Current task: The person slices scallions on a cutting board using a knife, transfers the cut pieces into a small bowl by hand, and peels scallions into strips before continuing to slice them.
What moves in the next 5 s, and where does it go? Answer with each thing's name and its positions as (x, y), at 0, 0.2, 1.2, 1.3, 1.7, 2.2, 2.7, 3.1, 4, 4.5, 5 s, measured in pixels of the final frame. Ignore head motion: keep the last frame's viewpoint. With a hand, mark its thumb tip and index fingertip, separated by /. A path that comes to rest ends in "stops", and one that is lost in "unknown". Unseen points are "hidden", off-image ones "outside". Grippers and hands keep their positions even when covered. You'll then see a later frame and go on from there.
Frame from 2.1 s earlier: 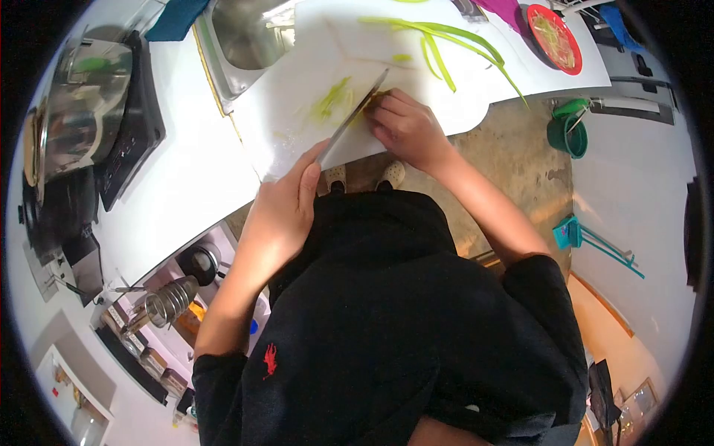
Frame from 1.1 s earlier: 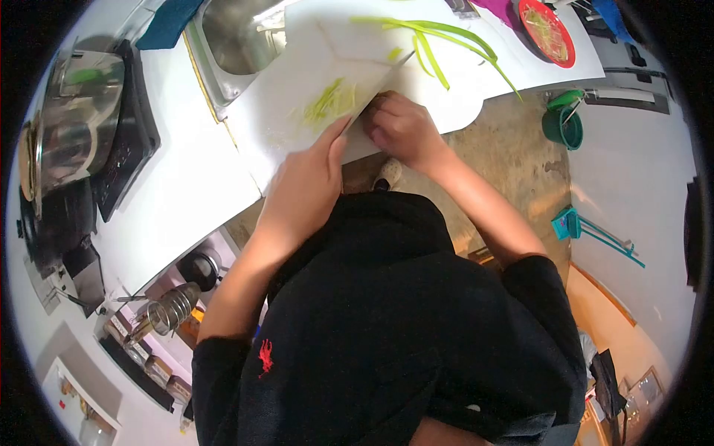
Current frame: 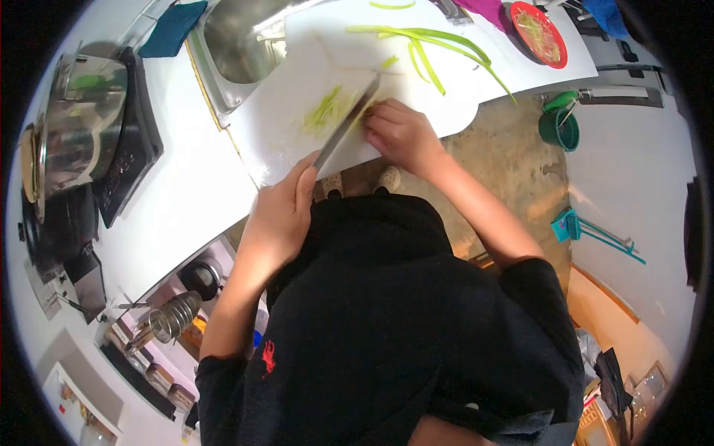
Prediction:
steel cleaver: (348, 120) (358, 113) (306, 97) (307, 96) (341, 67) (308, 97) (351, 70) (288, 119) (364, 99) (332, 116) (344, 111)
left hand: (310, 167)/(315, 156) (323, 155)/(327, 144) (302, 141)/(294, 147) (304, 139)/(296, 143) (353, 128)/(333, 129) (307, 148)/(294, 163) (359, 119)/(335, 134) (284, 165)/(280, 168) (342, 134)/(338, 134) (307, 158)/(310, 158) (325, 146)/(321, 150)
right hand: (369, 131)/(370, 127) (370, 131)/(374, 129) (353, 134)/(355, 134) (352, 133)/(355, 134) (358, 132)/(361, 131) (357, 133)/(359, 133) (358, 136)/(361, 137) (364, 139)/(368, 139) (379, 139)/(376, 132) (390, 122)/(390, 117) (371, 125)/(371, 119)

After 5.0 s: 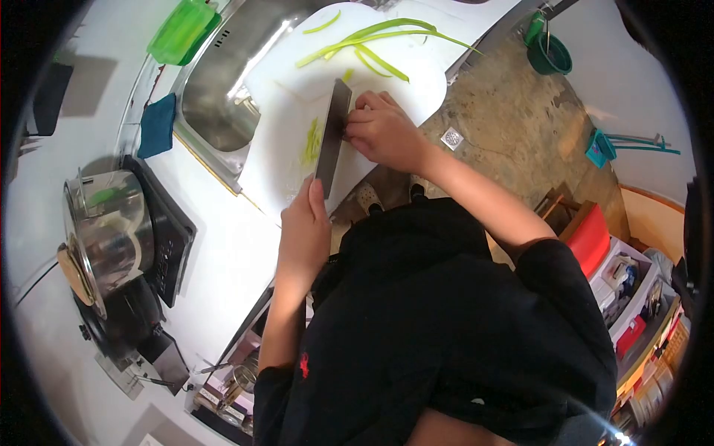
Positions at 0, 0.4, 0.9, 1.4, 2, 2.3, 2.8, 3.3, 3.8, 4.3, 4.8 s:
steel cleaver: (332, 136) (328, 136) (290, 137) (277, 137) (269, 126) (263, 121) (277, 142) (273, 146) stops
cut length of scallion stalk: (383, 62) (383, 62) (376, 60) (369, 55) (386, 66) (386, 66) (386, 66) (386, 66) hidden hidden hidden
left hand: (317, 178)/(320, 181) (311, 181)/(317, 199) (268, 190)/(285, 209) (280, 190)/(264, 170) (287, 195)/(281, 166) (280, 182)/(270, 156) (324, 288)/(304, 262) (361, 392)/(347, 378) (375, 396)/(364, 388) (378, 391)/(370, 385) (490, 381)/(491, 373)
right hand: (355, 140)/(352, 135) (383, 101)/(380, 91) (405, 75)/(407, 65) (388, 66)/(384, 56) (428, 139)/(431, 131) (466, 193)/(470, 189) (507, 257)/(509, 252) (509, 314)/(509, 311) (500, 337)/(500, 334) (507, 340)/(507, 339) (506, 332)/(507, 330)

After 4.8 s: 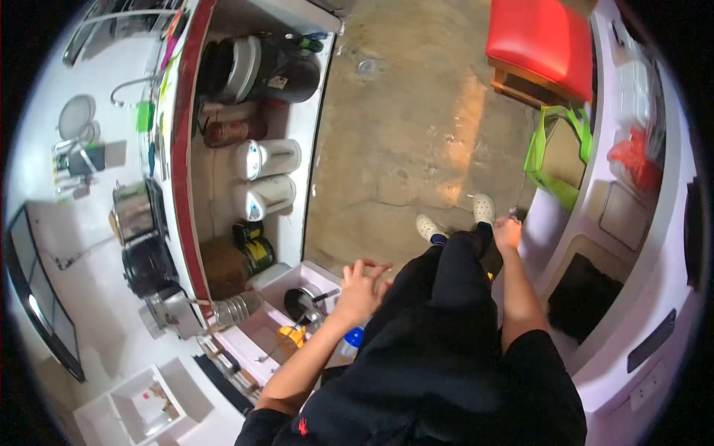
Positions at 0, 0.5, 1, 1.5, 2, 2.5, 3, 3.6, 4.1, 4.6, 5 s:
left hand: (387, 282)/(387, 265) (431, 278)/(433, 259) (435, 278)/(437, 261) (452, 275)/(454, 259) (459, 269)/(463, 254) (547, 238)/(562, 213) (451, 324)/(477, 297) (264, 289)/(260, 269) (273, 290)/(270, 268) (273, 296)/(269, 274) (274, 300)/(271, 279)
right hand: (497, 223)/(498, 221) (491, 212)/(493, 209) (489, 218)/(489, 215) (498, 220)/(499, 217) (503, 214)/(505, 212) (508, 228)/(508, 230) (509, 251)/(511, 245) unknown

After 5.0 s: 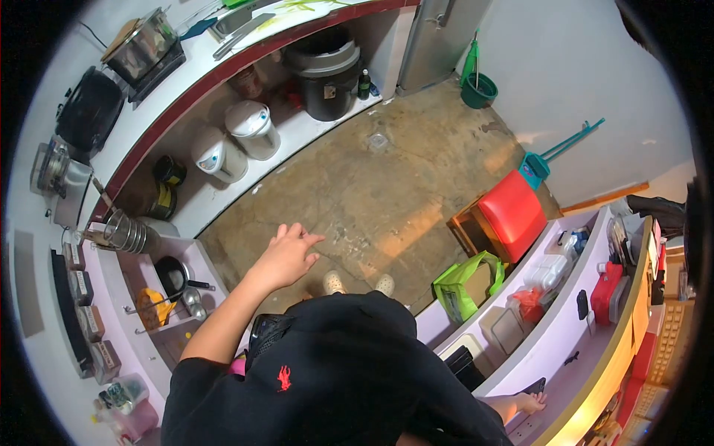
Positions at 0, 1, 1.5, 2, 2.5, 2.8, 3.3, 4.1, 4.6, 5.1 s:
steel cleaver: (250, 28) (250, 28) (250, 28) (253, 22) (271, 18) (262, 17) (265, 12) (266, 14) (274, 17) (273, 18)
cut length of scallion stalk: hidden (305, 6) (305, 6) (305, 6) (302, 5) (301, 4) (279, 16) (283, 17) (285, 17) (297, 11)
left hand: (315, 259)/(322, 238) (291, 202)/(302, 180) (245, 56)/(250, 37) (232, 36)/(235, 26) (249, 19)/(246, 27) (245, 20)/(240, 26) (250, 14)/(245, 17) (247, 14)/(244, 15) (260, 20)/(256, 21) (260, 20)/(256, 22)
right hand: (546, 406)/(547, 394) (453, 250)/(456, 240) (445, 132)/(445, 128) (326, 10)/(325, 8) (308, 8)/(309, 6) (307, 7)/(307, 4) (292, 14)/(289, 13) (293, 15)/(290, 13) (286, 19)/(286, 17) (299, 13)/(296, 11)

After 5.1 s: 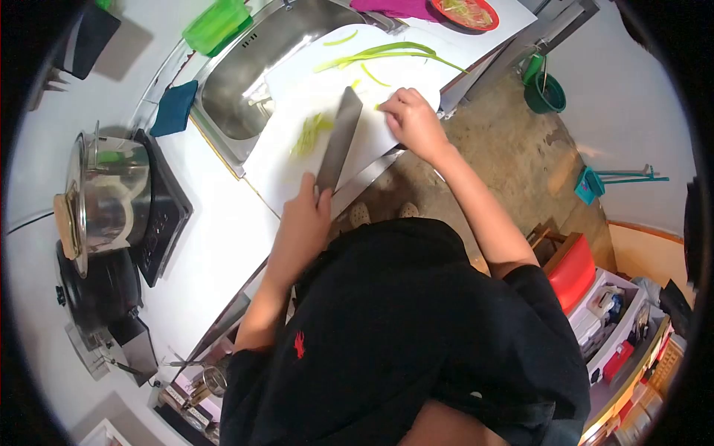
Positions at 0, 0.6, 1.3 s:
steel cleaver: (338, 139) (299, 152) (322, 144)
cut length of scallion stalk: (380, 108) (347, 137) (347, 141)
left hand: (328, 187)/(315, 185) (262, 201)/(257, 186) (272, 183)/(271, 169)
right hand: (389, 117)/(381, 111) (362, 136)/(360, 129) (365, 136)/(366, 127)

